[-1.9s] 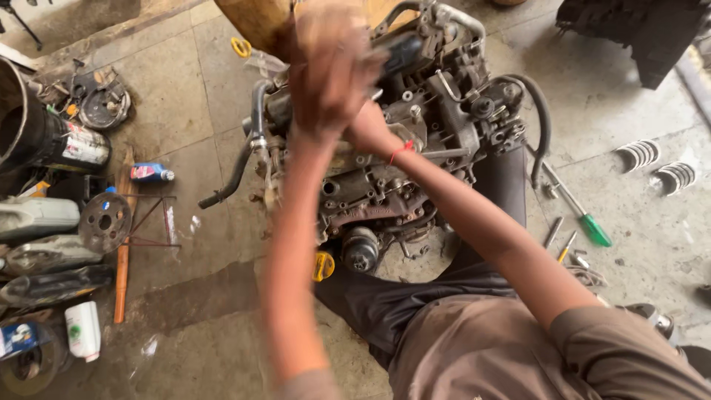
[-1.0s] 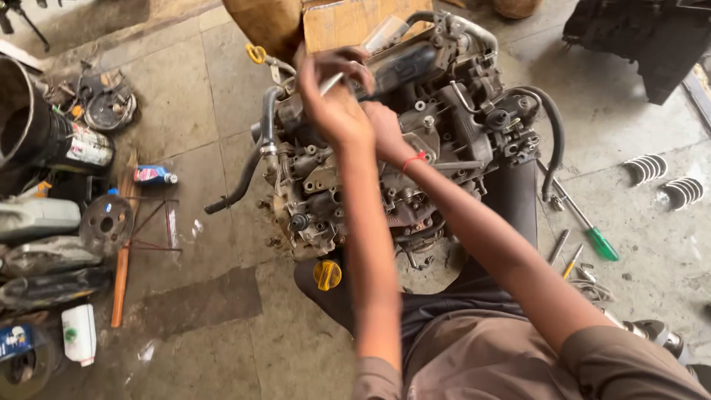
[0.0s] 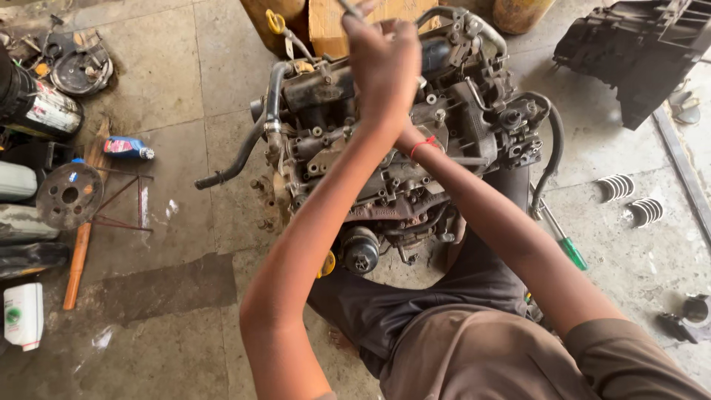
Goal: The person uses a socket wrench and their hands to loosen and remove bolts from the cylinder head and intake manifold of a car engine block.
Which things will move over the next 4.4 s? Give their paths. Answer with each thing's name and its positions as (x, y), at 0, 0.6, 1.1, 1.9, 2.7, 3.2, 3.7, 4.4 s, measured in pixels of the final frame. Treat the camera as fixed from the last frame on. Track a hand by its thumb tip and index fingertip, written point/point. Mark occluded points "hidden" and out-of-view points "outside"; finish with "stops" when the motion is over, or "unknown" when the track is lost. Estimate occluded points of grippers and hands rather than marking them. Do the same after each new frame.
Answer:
steel T-handle socket wrench: (372, 39) (399, 82) (403, 66) (395, 69) (382, 76) (386, 86) (355, 76) (320, 85)
left hand: (402, 27)/(380, 13) (385, 46)/(379, 39) (382, 49)/(397, 44) (411, 69)/(348, 2) (395, 81)/(379, 2) (385, 86)/(353, 38) (347, 92)/(351, 77) (339, 99)/(337, 95)
right hand: (361, 97)/(368, 106) (386, 86)/(384, 43) (375, 62)/(375, 31) (368, 67)/(372, 41) (368, 64)/(371, 45) (352, 50)/(370, 40) (308, 37)/(336, 25) (283, 61)/(307, 37)

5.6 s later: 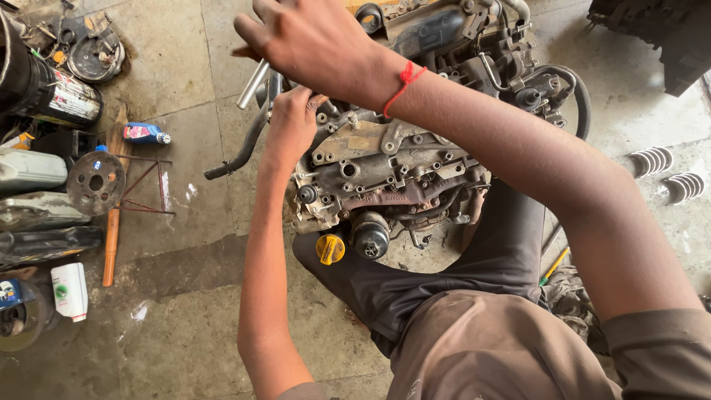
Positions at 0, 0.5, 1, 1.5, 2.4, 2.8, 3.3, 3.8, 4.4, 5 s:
steel T-handle socket wrench: (264, 80) (254, 71) (303, 79) (266, 77) (303, 87) (305, 46) (317, 80) (280, 86) (290, 86) (271, 90)
left hand: (325, 96)/(325, 89) (259, 50)/(289, 73) (302, 17)/(284, 11) (307, 21)/(303, 29) outside/(341, 2) outside/(349, 0) (327, 8)/outside (279, 30)/(308, 43) (305, 46)/(297, 6) (299, 55)/(303, 84)
right hand: (237, 56)/(266, 28) (282, 83)/(257, 37) (305, 87)/(304, 79) (307, 103)/(313, 95) (320, 108)/(330, 105) (319, 129)/(321, 103) (321, 102)/(329, 98) (326, 118)/(325, 99) (323, 109)/(332, 103) (316, 110)/(328, 104)

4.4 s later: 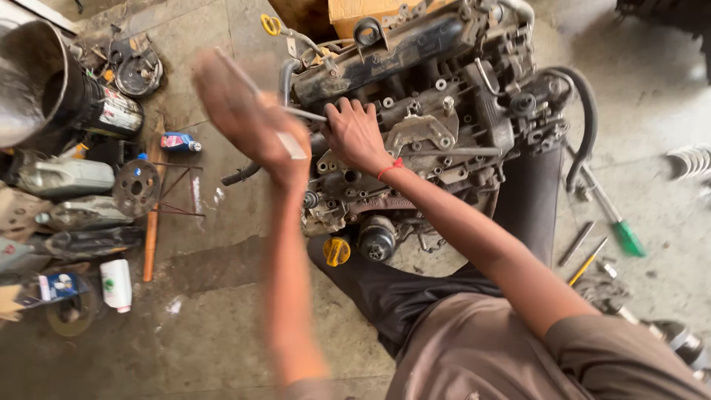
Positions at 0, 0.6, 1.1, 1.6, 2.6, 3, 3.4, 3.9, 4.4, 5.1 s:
steel T-handle socket wrench: (287, 111) (271, 114) (272, 111) (279, 105) (305, 99) (304, 81) (302, 98) (296, 93) (302, 94) (297, 73)
left hand: (287, 82)/(281, 44) (292, 83)/(298, 109) (271, 79)/(298, 64) (285, 57)/(288, 73) (297, 54)/(293, 48) (237, 113)/(276, 61) (341, 53)/(342, 87) (335, 110)/(301, 101) (275, 39)/(307, 66) (373, 50)/(341, 37)
right hand: (325, 127)/(333, 120) (318, 128)/(329, 122) (326, 135)/(330, 127) (320, 128)/(330, 125) (324, 125)/(330, 119) (324, 127)/(333, 121) (323, 129)/(333, 123) (337, 137)/(339, 124) (328, 124)/(336, 119) (335, 126)/(340, 123)

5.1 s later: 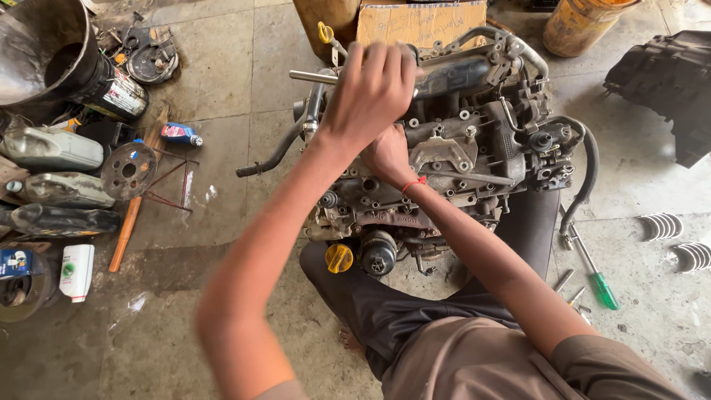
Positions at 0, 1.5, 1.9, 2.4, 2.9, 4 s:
steel T-handle socket wrench: (339, 80) (359, 85) (349, 84) (347, 98) (363, 97) (339, 109)
left hand: (418, 69)/(392, 53) (373, 75)/(374, 57) (320, 77)/(339, 65) (385, 73)/(387, 106) (364, 76)/(364, 73) (351, 102)/(365, 93)
right hand: (359, 137)/(364, 135) (359, 133)/(366, 131) (356, 152)/(360, 130) (356, 135)/(366, 132) stops

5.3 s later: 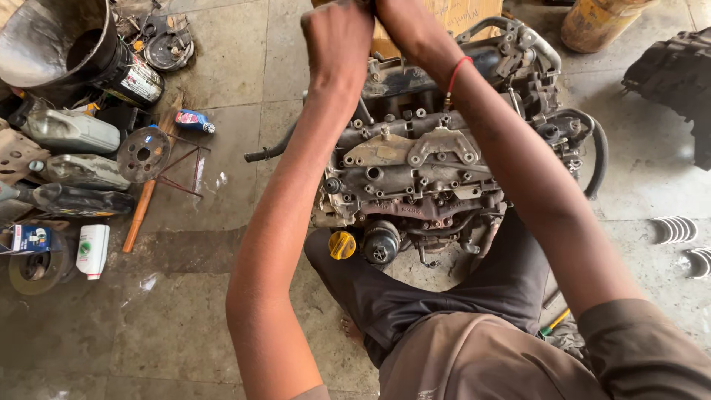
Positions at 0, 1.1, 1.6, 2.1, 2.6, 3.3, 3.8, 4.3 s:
steel T-handle socket wrench: (362, 106) (356, 100) (355, 95) (355, 97) (355, 94) (352, 91) (351, 95) hidden
left hand: (339, 29)/(341, 47) (345, 85)/(335, 79) (352, 74)/(337, 71) (349, 77)/(331, 71) (338, 80)/(323, 72) (331, 71)/(307, 67) (326, 71)/(306, 68) (329, 74)/(299, 53)

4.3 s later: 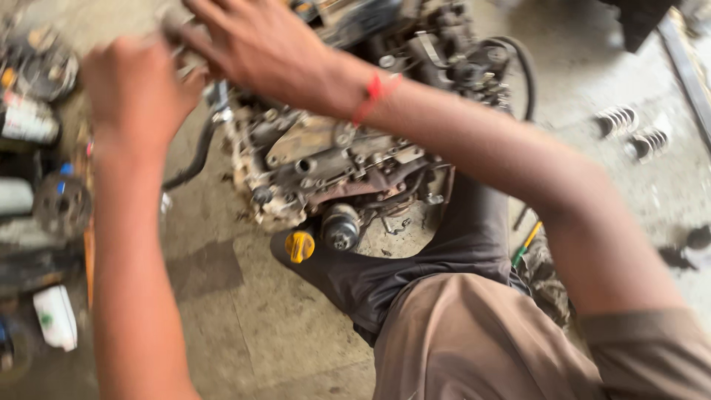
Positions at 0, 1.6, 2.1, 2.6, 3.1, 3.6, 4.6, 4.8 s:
steel T-handle socket wrench: hidden hidden hidden (265, 114) (269, 83) (282, 148) (285, 165) (280, 96)
small metal bolts: hidden (510, 260) (516, 266) (601, 185) (448, 22) hidden hidden hidden
right hand: (213, 73)/(196, 30) (514, 253)/(524, 250) (537, 238)/(537, 253) (614, 178)/(607, 174) (461, 31)/(454, 23) (466, 61)/(458, 59) (451, 46)/(447, 47) (427, 20)/(414, 14)

